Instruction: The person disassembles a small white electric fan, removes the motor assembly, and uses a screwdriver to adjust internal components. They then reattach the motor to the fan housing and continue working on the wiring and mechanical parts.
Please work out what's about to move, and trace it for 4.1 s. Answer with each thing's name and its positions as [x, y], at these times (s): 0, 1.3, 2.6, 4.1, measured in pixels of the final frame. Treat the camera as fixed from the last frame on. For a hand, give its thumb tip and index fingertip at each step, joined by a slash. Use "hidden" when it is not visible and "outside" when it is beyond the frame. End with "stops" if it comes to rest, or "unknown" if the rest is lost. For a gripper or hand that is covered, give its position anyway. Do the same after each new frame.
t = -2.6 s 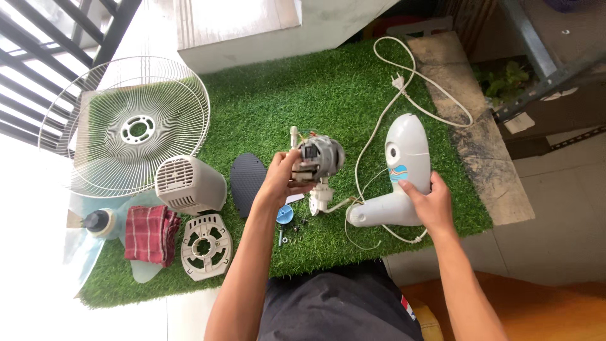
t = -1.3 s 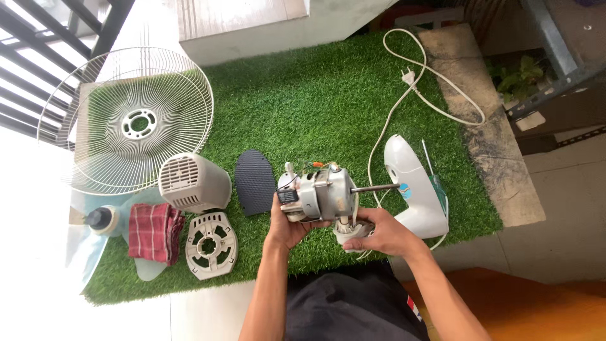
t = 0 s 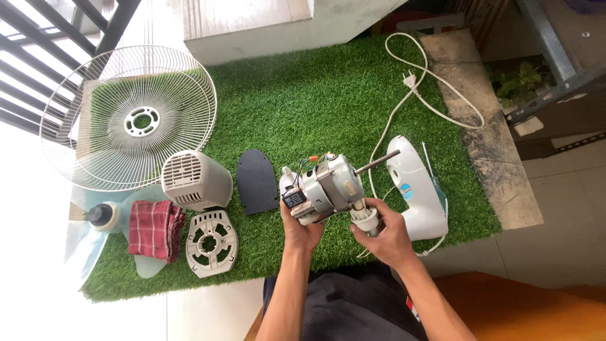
metal fan motor assembly: [327, 188] [343, 190] [332, 186] [284, 199]
white L-shaped fan housing: [418, 192] [418, 192] [418, 192] [437, 191]
left hand: [279, 198]/[307, 184] [315, 181]/[339, 168] [351, 196]/[315, 169] [260, 219]/[275, 198]
right hand: [351, 230]/[357, 206] [369, 238]/[354, 218] [359, 235]/[364, 209] [441, 210]/[444, 193]

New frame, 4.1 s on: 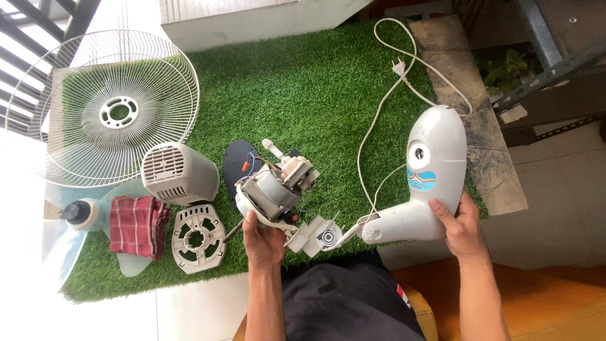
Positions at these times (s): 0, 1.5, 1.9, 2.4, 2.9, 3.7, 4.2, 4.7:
metal fan motor assembly: [275, 192] [271, 197] [273, 197] [273, 195] [270, 192] [287, 190] stops
white L-shaped fan housing: [433, 182] [387, 195] [387, 195] [387, 195] [395, 187] [389, 191] [389, 196] [389, 198]
left hand: [250, 214]/[265, 191] [251, 217]/[248, 192] [253, 219]/[251, 193] [252, 216]/[258, 194] [243, 215]/[263, 196] [267, 209]/[260, 185] [271, 217]/[258, 186] [273, 214]/[253, 185]
right hand: [433, 201]/[435, 183] [389, 108]/[382, 98] [385, 166]/[394, 132] [368, 249]/[365, 215] [369, 247]/[369, 212] [359, 258]/[358, 219] [354, 263]/[351, 222] [353, 259]/[350, 222]

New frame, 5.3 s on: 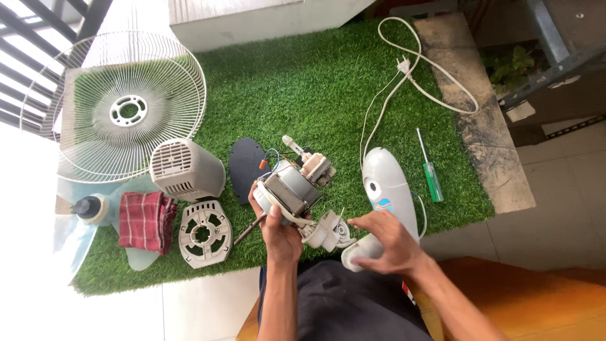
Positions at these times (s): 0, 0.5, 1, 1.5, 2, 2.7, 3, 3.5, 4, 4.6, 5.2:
metal fan motor assembly: [292, 188] [284, 189] [281, 188] [285, 191] [284, 191] [290, 193] [284, 189] [280, 186] [278, 188] [275, 189] [270, 176]
white L-shaped fan housing: [390, 197] [394, 195] [393, 196] [391, 196] [389, 194] [390, 198] [399, 196] [404, 196] [403, 199] [401, 204] [390, 188]
left hand: [276, 205]/[260, 180] [266, 210]/[254, 185] [262, 211]/[254, 185] [272, 215]/[249, 185] [273, 215]/[253, 187] [280, 220]/[263, 188] [269, 214]/[265, 183] [239, 201]/[283, 172] [241, 205]/[284, 180] [239, 208]/[280, 181] [224, 195]/[268, 164]
right hand: [351, 261]/[352, 219] [368, 253]/[353, 214] [359, 253]/[345, 209] [355, 251]/[344, 209] [349, 249]/[343, 220] [341, 247]/[344, 226] [338, 238]/[343, 216] [334, 238]/[342, 216] [334, 240]/[342, 220] [328, 243]/[338, 219] [318, 227]/[325, 204]

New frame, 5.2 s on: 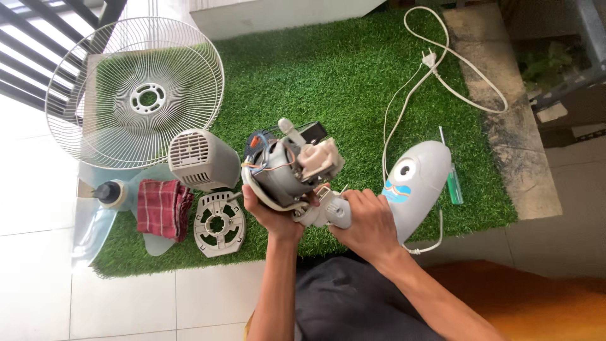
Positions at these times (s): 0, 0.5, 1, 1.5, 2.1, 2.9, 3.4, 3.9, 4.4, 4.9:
metal fan motor assembly: [287, 171] [328, 171] [346, 178] [368, 186] [367, 187] [369, 185] [367, 185] [368, 182] [373, 184] [373, 183]
white L-shaped fan housing: [412, 189] [381, 173] [373, 194] hidden hidden hidden hidden hidden hidden hidden
left hand: [240, 189]/[285, 159] [304, 197]/[294, 147] [338, 209]/[312, 153] [377, 213]/[333, 161] [371, 217]/[332, 161] [371, 215]/[331, 158] [369, 215]/[328, 159] [368, 213]/[327, 158] [379, 216]/[336, 159] [380, 216]/[336, 159]
right hand: [333, 225]/[342, 202] [318, 216]/[328, 188] [330, 212]/[335, 186] [311, 239]/[306, 229] [317, 250]/[322, 248] [363, 222]/[365, 215] [363, 222]/[364, 214] [362, 216]/[361, 202] [367, 216]/[364, 200] [366, 215]/[365, 195]

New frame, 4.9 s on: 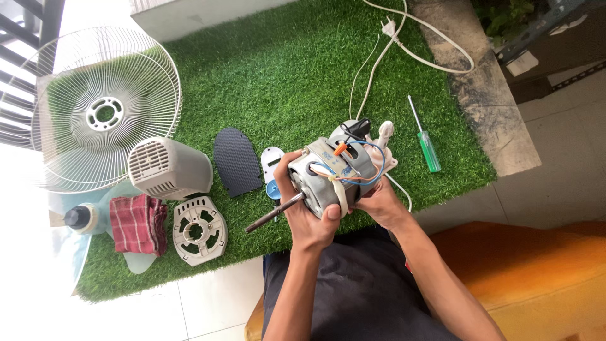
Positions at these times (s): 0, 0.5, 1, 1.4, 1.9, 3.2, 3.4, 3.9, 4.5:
metal fan motor assembly: [333, 173] [328, 174] [282, 168] [250, 169] [249, 166] [252, 170] [253, 168] [249, 169] [256, 169]
small metal nut: hidden hidden [315, 199] [299, 198] stops
left hand: [339, 207]/[296, 152] [326, 205]/[287, 152] [258, 200]/[245, 152] [217, 200]/[240, 152] [217, 199]/[250, 160] [221, 200]/[242, 160] [223, 200]/[242, 158] [220, 201]/[246, 161] [224, 201]/[252, 161]
right hand: [345, 202]/[343, 182] [346, 196]/[341, 163] [316, 208]/[317, 197] [301, 205]/[301, 196] [300, 201]/[302, 193] [304, 204]/[306, 192] [304, 202]/[305, 190] [304, 203]/[302, 196] [305, 197]/[305, 192]

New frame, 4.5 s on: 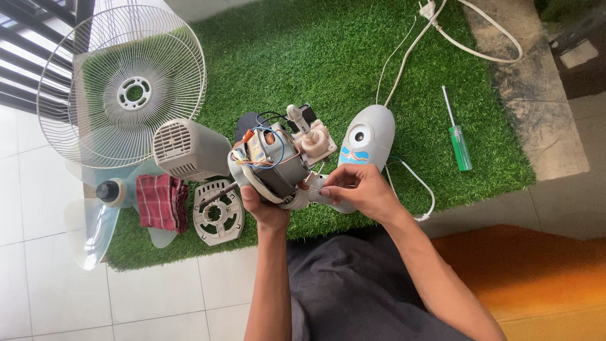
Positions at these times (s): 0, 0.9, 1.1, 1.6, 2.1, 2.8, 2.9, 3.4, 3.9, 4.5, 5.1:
metal fan motor assembly: [275, 161] [276, 161] [280, 162] [291, 163] [302, 162] [306, 168] [307, 166] [325, 148] [360, 148] [345, 163] [359, 160]
white L-shaped fan housing: [365, 150] [365, 149] [368, 149] [367, 148] [351, 176] [347, 184] [347, 186] [361, 176] [354, 201] [365, 197] [344, 207]
long metal bolt: hidden hidden hidden hidden hidden [303, 244] [326, 236] [377, 128] hidden hidden hidden
left hand: [241, 192]/[272, 152] [244, 192]/[273, 150] [251, 193]/[262, 144] [267, 193]/[260, 141] [279, 195]/[269, 141] [292, 203]/[275, 140] [297, 205]/[278, 142] [331, 187]/[289, 152] [347, 190]/[315, 152] [339, 198]/[308, 163] [367, 204]/[355, 184]
right hand: [324, 192]/[324, 186] [328, 194]/[330, 183] [326, 193]/[327, 177] [343, 191]/[343, 177] [297, 221]/[295, 211] [315, 245]/[315, 235] [341, 237]/[339, 230] [399, 131]/[390, 123] [408, 101]/[404, 86] [390, 88]/[376, 79] [405, 89]/[392, 76]

